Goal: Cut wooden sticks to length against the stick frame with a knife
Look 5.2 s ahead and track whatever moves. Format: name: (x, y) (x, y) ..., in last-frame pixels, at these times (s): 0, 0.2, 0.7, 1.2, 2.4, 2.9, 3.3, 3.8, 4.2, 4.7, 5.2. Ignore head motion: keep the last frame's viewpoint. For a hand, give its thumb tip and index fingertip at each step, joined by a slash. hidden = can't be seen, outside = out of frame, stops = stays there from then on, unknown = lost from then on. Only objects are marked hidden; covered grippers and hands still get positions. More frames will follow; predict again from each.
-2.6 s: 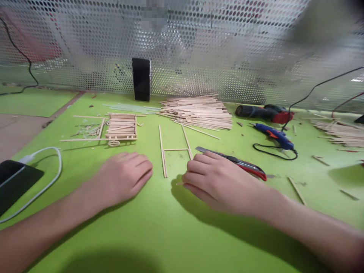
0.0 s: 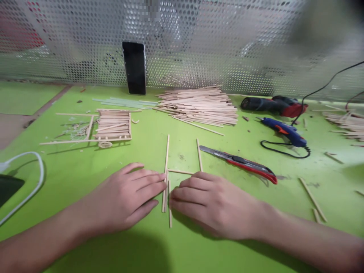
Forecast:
short wooden stick: (170, 204) (175, 229) (172, 216) (169, 199) (172, 193) (104, 126) (114, 125) hidden hidden hidden hidden
left hand: (158, 196)/(167, 187) (158, 196)/(167, 186) (173, 220)/(169, 212) (160, 199)/(159, 200) (160, 196)/(162, 194) (97, 129)/(104, 124) (103, 131)/(116, 124) (139, 171)/(153, 165) (139, 174)/(154, 167) (137, 171)/(151, 163) (135, 166)/(147, 159)
right hand: (181, 209)/(169, 205) (178, 223)/(175, 219) (178, 206)/(180, 212) (182, 197)/(176, 198) (182, 194)/(181, 197) (185, 194)/(187, 199) (183, 197)/(184, 202) (207, 127)/(211, 127) (205, 118)/(207, 115) (195, 118)/(197, 119) (199, 119)/(196, 118)

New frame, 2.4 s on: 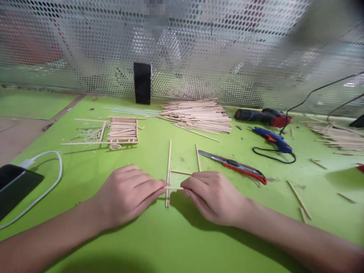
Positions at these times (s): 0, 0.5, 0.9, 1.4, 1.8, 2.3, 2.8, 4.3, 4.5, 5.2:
short wooden stick: (175, 188) (118, 130) (124, 130) hidden hidden hidden hidden hidden hidden hidden
long wooden stick: hidden hidden hidden hidden hidden hidden (190, 123) (178, 183) (177, 185) (193, 167)
left hand: (165, 189)/(166, 188) (112, 132)/(117, 128) (115, 135)/(125, 129) (146, 170)/(158, 165) (146, 172)/(159, 166) (145, 169)/(156, 163) (143, 165)/(153, 159) (152, 184)/(149, 191) (151, 183)/(146, 192) (133, 159)/(129, 167)
right hand: (184, 189)/(182, 193) (186, 189)/(187, 196) (184, 192)/(185, 199) (204, 134)/(208, 134) (203, 126)/(204, 124) (194, 126)/(196, 127) (198, 127)/(195, 126) (187, 182)/(185, 189) (187, 182)/(184, 190) (198, 167)/(194, 169)

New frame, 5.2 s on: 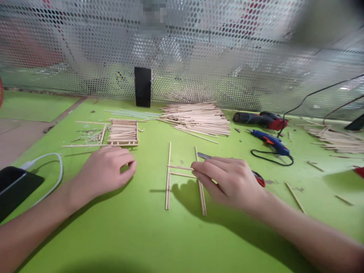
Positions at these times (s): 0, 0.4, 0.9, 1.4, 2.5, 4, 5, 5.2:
long wooden stick: (192, 169) (185, 177) (177, 197) (176, 204) (228, 127) hidden (195, 141) (201, 142)
left hand: (133, 161)/(129, 169) (129, 157)/(121, 167) (160, 212)/(156, 214) (158, 217)/(156, 227) (149, 175)/(148, 174) (149, 184)/(158, 189) (168, 205)/(150, 199) (162, 192)/(149, 195)
right hand: (197, 169)/(193, 171) (192, 176)/(191, 180) (187, 189)/(182, 194) (185, 198)/(178, 204) (206, 143)/(207, 157) unknown

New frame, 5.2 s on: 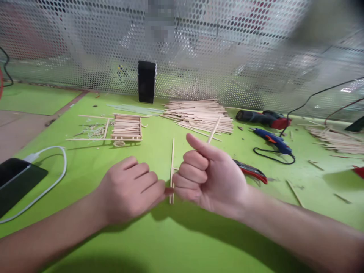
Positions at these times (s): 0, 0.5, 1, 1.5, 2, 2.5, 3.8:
long wooden stick: (211, 137) (207, 184) (186, 216) (179, 211) (178, 209) (179, 215) (178, 213)
red utility knife: (240, 167) (240, 167) (240, 167) (240, 167) (240, 167) (240, 167) (194, 185)
left hand: (168, 187)/(155, 190) (162, 179)/(168, 177) (164, 185)/(174, 179) (170, 190)/(175, 184) (174, 191)/(176, 184) (174, 191)/(177, 186) (173, 195)/(177, 186)
right hand: (184, 130)/(210, 167) (206, 182)/(203, 187) (189, 208)/(182, 204) (190, 210)/(175, 199) (189, 207)/(174, 196) (194, 198)/(182, 189) (204, 206)/(196, 209)

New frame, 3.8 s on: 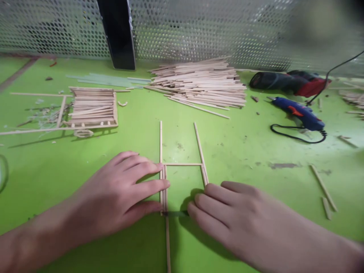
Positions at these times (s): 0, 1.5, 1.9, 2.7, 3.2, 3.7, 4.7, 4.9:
long wooden stick: (167, 224) (167, 219) (167, 219) (167, 218) (166, 225) (164, 220) (165, 238) (167, 236)
red utility knife: (183, 214) (189, 215) (189, 215) (188, 216) (183, 218) (181, 211) (184, 214) (290, 221)
left hand: (161, 199)/(168, 185) (162, 199)/(167, 185) (163, 200)/(167, 186) (163, 200)/(167, 187) (161, 205)/(166, 187) (165, 212)/(166, 179) (154, 227)/(178, 224) (155, 226)/(178, 222)
right hand: (203, 216)/(193, 214) (208, 217)/(199, 217) (207, 214)/(198, 214) (208, 225)/(198, 220) (196, 222)/(203, 230) (200, 208)/(198, 214) (195, 209)/(198, 216) (191, 214)/(197, 218)

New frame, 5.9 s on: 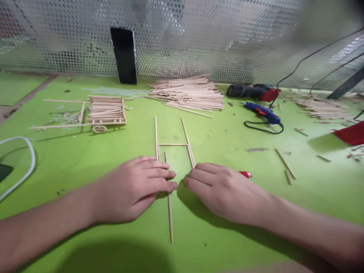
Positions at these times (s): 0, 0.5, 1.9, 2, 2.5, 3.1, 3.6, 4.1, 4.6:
long wooden stick: (169, 197) (167, 197) (167, 208) (170, 209) (181, 209) (172, 211) stops
red utility knife: (245, 174) (242, 175) (235, 180) (238, 180) (254, 183) (238, 185) (253, 188) (254, 186) (253, 184)
left hand: (158, 187)/(176, 189) (157, 178)/(173, 173) (161, 192)/(152, 201) (165, 194)/(155, 201) (170, 192)/(166, 203) (183, 224)/(176, 178) (185, 228)/(181, 165) (169, 195)/(168, 199) (163, 192)/(166, 203)
right hand: (191, 185)/(188, 190) (187, 185)/(187, 190) (184, 193)/(182, 201) (187, 195)/(184, 202) (195, 197)/(199, 208) (179, 200)/(183, 206) (190, 200)/(192, 207) (191, 198)/(195, 206) (192, 198)/(196, 207)

